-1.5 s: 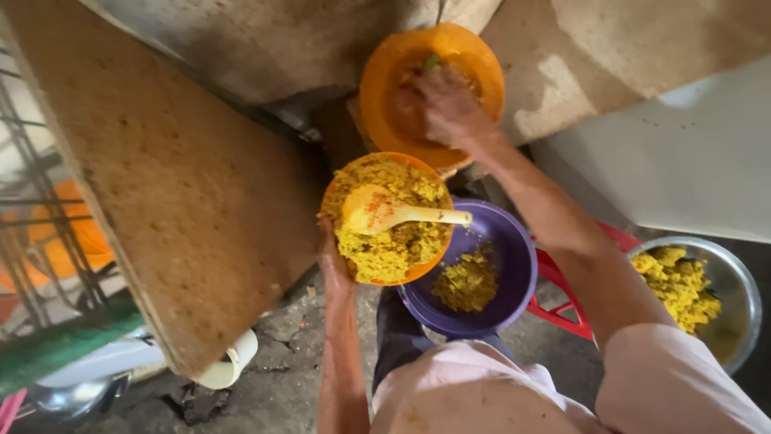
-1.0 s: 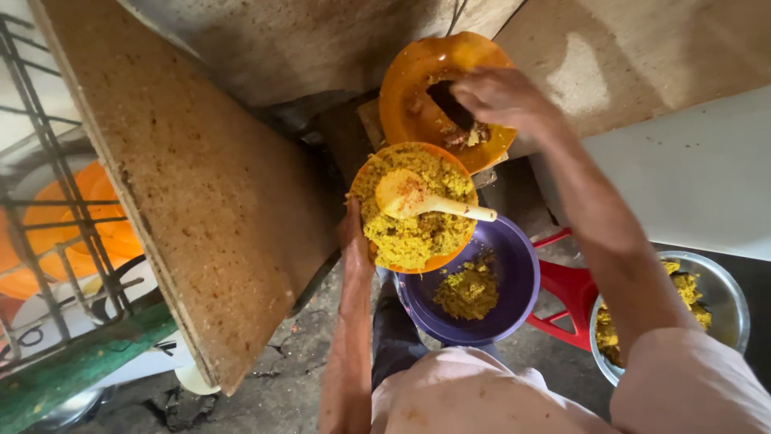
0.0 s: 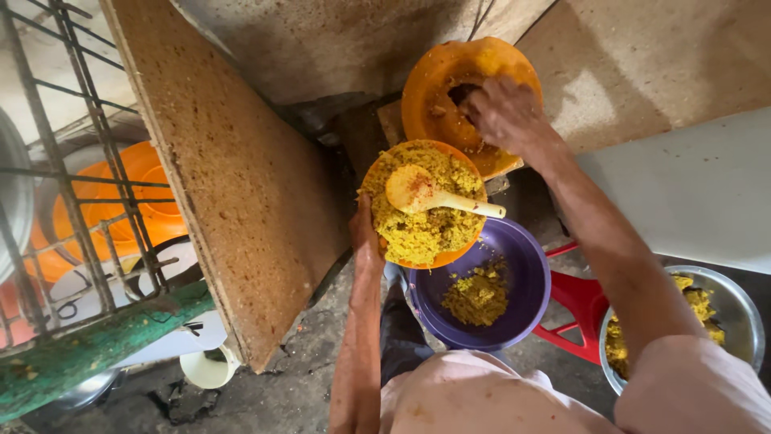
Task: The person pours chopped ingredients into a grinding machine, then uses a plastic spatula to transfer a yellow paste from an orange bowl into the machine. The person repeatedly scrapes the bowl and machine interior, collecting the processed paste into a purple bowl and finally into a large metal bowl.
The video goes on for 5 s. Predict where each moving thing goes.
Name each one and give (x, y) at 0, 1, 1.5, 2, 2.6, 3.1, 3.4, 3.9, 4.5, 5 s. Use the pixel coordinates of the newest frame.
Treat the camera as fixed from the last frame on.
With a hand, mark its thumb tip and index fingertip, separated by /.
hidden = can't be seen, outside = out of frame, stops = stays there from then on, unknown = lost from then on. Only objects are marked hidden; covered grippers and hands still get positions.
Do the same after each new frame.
orange plastic bowl: (424, 204) (430, 207) (437, 187) (454, 138) (439, 116) (432, 113) (429, 108) (424, 109) (415, 116) (419, 122)
cream plastic spatula: (435, 197) (435, 197) (453, 174) (506, 70) (536, 100) (515, 124) (538, 109) (479, 136) (533, 118) (468, 161)
left hand: (364, 196)/(375, 192) (372, 199)/(385, 194) (379, 180)/(393, 174) (391, 135)/(407, 128) (383, 112)/(394, 111) (378, 113)/(388, 112) (373, 114)/(383, 108) (372, 125)/(383, 114) (366, 142)/(375, 125) (374, 146)/(385, 130)
right hand: (482, 123)/(469, 99) (486, 140)/(468, 128) (484, 200)/(457, 164) (549, 114)/(519, 76) (576, 131)/(533, 95) (562, 136)/(505, 128) (574, 126)/(530, 111) (527, 150)/(476, 148) (563, 147)/(523, 124) (518, 175)/(464, 173)

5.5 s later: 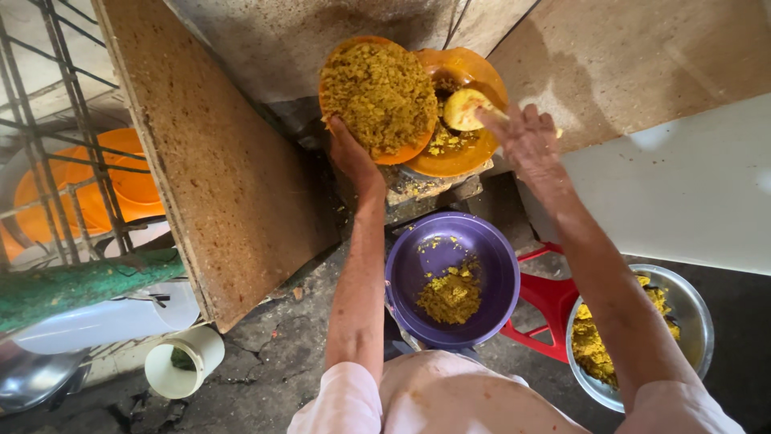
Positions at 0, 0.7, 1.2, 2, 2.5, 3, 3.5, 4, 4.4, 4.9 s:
orange plastic bowl: (377, 100) (361, 105) (363, 107) (401, 104) (400, 103) (392, 103) (376, 106) (364, 95) (406, 107) (414, 102)
cream plastic spatula: (488, 115) (472, 139) (475, 134) (436, 71) (484, 92) (470, 123) (492, 62) (452, 77) (462, 100) (482, 110)
left hand: (334, 121)/(342, 111) (313, 130)/(325, 118) (315, 129)/(326, 118) (351, 97)/(357, 97) (349, 98)/(356, 95) (341, 104)/(348, 98) (324, 112)/(335, 105) (311, 104)/(319, 99) (357, 114)/(362, 109) (367, 109)/(372, 104)
right hand: (511, 129)/(477, 112) (488, 158)/(471, 132) (504, 144)/(477, 123) (471, 102)/(438, 62) (508, 122)/(479, 91) (499, 151)/(477, 116) (505, 92)/(487, 56) (473, 95)/(450, 60) (497, 121)/(465, 97) (511, 131)/(474, 113)

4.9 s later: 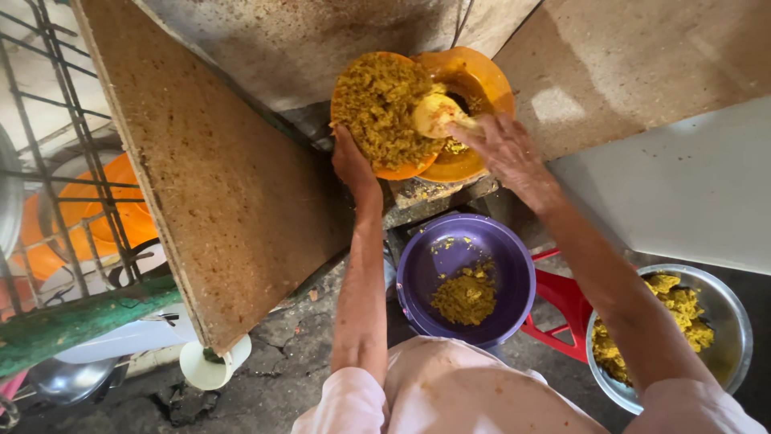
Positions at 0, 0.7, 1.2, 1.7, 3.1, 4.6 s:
orange plastic bowl: (388, 116) (357, 113) (354, 120) (351, 119) (368, 105) (388, 115)
cream plastic spatula: (458, 121) (475, 161) (455, 91) (489, 148) (474, 86) (431, 101)
left hand: (339, 126)/(347, 119) (311, 133)/(322, 122) (306, 144)/(317, 131) (303, 140)/(312, 126) (317, 115)/(325, 108) (341, 118)/(346, 113)
right hand: (489, 141)/(449, 125) (518, 183)/(475, 157) (488, 109)/(451, 76) (523, 173)/(487, 138) (504, 116)/(479, 86) (473, 130)/(437, 104)

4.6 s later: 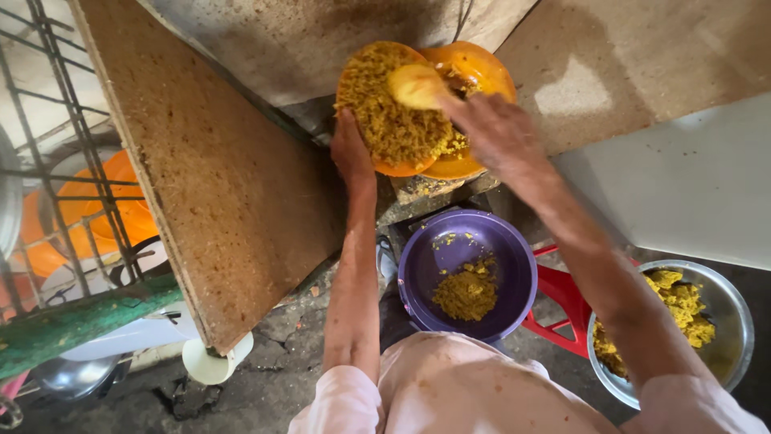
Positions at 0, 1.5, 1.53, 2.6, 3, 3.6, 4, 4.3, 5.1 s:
orange plastic bowl: (392, 108) (360, 109) (359, 111) (399, 101) (385, 97) (368, 98) (390, 96) (390, 95) (381, 96)
cream plastic spatula: (436, 94) (470, 130) (474, 121) (473, 89) (481, 93) (464, 96) (428, 126) (447, 124) (473, 148)
left hand: (344, 112)/(349, 107) (310, 121)/(316, 109) (310, 121)/(317, 110) (352, 89)/(359, 87) (337, 91)/(341, 84) (319, 105)/(324, 95) (346, 100)/(353, 94) (347, 103)/(355, 96) (337, 105)/(339, 95)
right hand: (479, 123)/(442, 96) (499, 153)/(470, 124) (499, 152)/(474, 121) (507, 115)/(471, 92) (515, 126)/(486, 89) (499, 113)/(464, 80) (467, 142)/(424, 133) (479, 140)/(440, 127) (514, 174)/(476, 142)

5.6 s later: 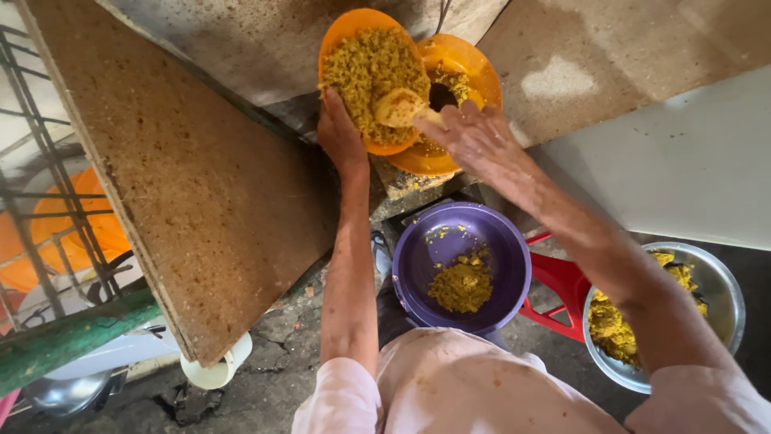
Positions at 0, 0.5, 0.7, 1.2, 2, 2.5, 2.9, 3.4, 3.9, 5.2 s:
orange plastic bowl: (373, 82) (353, 79) (343, 81) (335, 82) (356, 98) (360, 74) (371, 78) (341, 83) (329, 94) (378, 96)
cream plastic spatula: (419, 113) (472, 96) (453, 150) (438, 134) (428, 95) (464, 100) (430, 61) (446, 153) (441, 77) (433, 91)
left hand: (330, 94)/(336, 86) (309, 93)/(314, 83) (299, 104)/(311, 92) (291, 115)/(295, 100) (317, 115)/(322, 101) (321, 93)/(326, 84) (329, 94)/(336, 87) (302, 107)/(309, 96) (290, 122)/(292, 110) (331, 104)/(340, 97)
right hand: (462, 124)/(423, 115) (506, 139)/(479, 100) (491, 171)/(452, 144) (473, 155)/(433, 124) (464, 116)/(430, 102) (504, 118)/(460, 104) (474, 89)/(435, 60) (481, 181)/(444, 141) (483, 111)/(448, 80) (479, 121)/(436, 98)

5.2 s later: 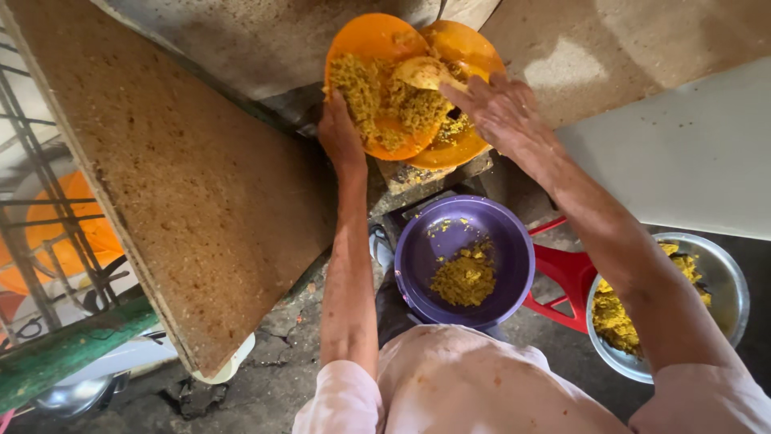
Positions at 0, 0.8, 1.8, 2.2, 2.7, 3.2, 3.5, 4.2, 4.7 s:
orange plastic bowl: (383, 87) (347, 83) (337, 90) (332, 87) (374, 75) (358, 80) (338, 83) (348, 89) (403, 99)
cream plastic spatula: (442, 80) (478, 61) (464, 109) (455, 103) (422, 121) (466, 92) (458, 140) (449, 81) (397, 71)
left hand: (335, 96)/(343, 88) (303, 113)/(310, 101) (293, 123)/(296, 110) (284, 121)/(289, 108) (328, 92)/(337, 82) (314, 101)/(320, 91) (297, 113)/(305, 100) (304, 115)/(313, 102) (352, 103)/(360, 98)
right hand: (491, 111)/(445, 87) (506, 98)/(481, 71) (484, 134)/(460, 113) (494, 139)/(458, 101) (465, 141)/(422, 128) (508, 117)/(470, 98) (506, 163)/(470, 137) (488, 111)/(464, 76) (456, 99)/(409, 79)

